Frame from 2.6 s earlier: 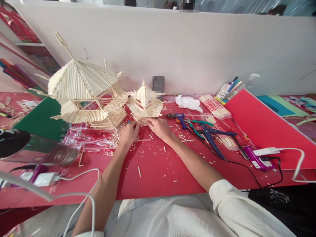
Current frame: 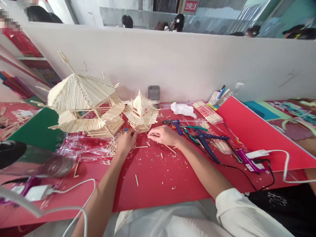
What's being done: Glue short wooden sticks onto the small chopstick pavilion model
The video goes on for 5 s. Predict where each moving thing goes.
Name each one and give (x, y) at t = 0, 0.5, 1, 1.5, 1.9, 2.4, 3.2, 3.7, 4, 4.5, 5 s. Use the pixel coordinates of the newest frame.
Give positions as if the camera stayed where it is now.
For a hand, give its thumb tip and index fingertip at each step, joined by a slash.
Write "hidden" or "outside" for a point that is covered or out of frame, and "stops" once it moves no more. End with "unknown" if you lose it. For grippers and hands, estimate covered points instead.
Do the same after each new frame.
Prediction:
right hand: (150, 133)/(150, 134) (162, 106)/(156, 96) (166, 105)/(165, 101) (146, 132)/(143, 128) (145, 129)/(143, 128) (146, 128)/(144, 130) (146, 130)/(145, 126) stops

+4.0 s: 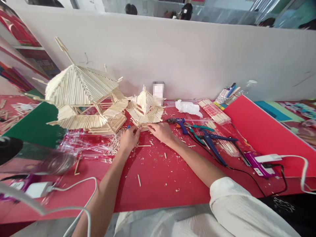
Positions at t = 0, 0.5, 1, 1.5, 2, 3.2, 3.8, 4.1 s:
right hand: (148, 127)/(146, 126) (148, 127)/(146, 125) (148, 127)/(146, 125) (148, 128)/(146, 124) (148, 127)/(146, 126) (154, 128)/(154, 127) stops

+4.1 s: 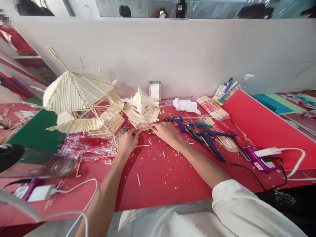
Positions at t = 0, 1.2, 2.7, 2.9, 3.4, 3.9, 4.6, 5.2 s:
right hand: (152, 127)/(151, 127) (151, 127)/(150, 127) (151, 127)/(150, 127) (151, 127)/(150, 127) (146, 134)/(146, 134) (147, 134)/(142, 132) (147, 135)/(140, 130) (149, 135)/(139, 128)

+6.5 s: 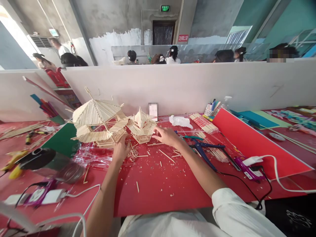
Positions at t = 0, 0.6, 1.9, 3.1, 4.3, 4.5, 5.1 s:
right hand: (153, 137)/(153, 133) (158, 131)/(155, 130) (161, 124)/(161, 125) (155, 127)/(154, 126) (156, 123)/(156, 122) stops

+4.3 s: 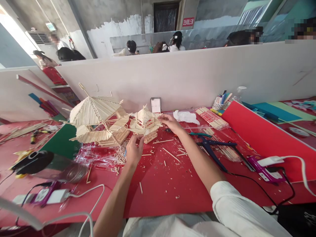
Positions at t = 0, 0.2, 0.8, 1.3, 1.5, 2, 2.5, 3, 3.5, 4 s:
left hand: (143, 138)/(143, 137) (144, 138)/(144, 138) (145, 137)/(143, 139) (140, 139)/(139, 141) (136, 140)/(136, 142) (140, 142)/(137, 145) (143, 142)/(142, 138) (146, 138)/(145, 138) stops

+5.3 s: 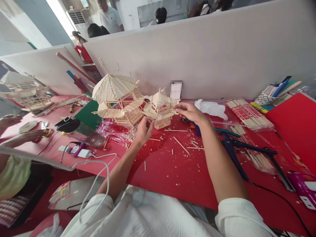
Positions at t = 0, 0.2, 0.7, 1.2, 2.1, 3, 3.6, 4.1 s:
left hand: (154, 122)/(153, 123) (155, 122)/(154, 123) (154, 122)/(153, 124) (154, 122)/(152, 123) (149, 121)/(149, 120) (145, 133)/(147, 135) (144, 132)/(146, 134) (144, 130)/(146, 132)
right hand: (174, 110)/(174, 110) (174, 110)/(174, 110) (174, 110)/(174, 110) (174, 110)/(174, 109) (173, 110)/(175, 109) (175, 108)/(177, 108) (183, 103)/(184, 105) (185, 106)/(185, 109)

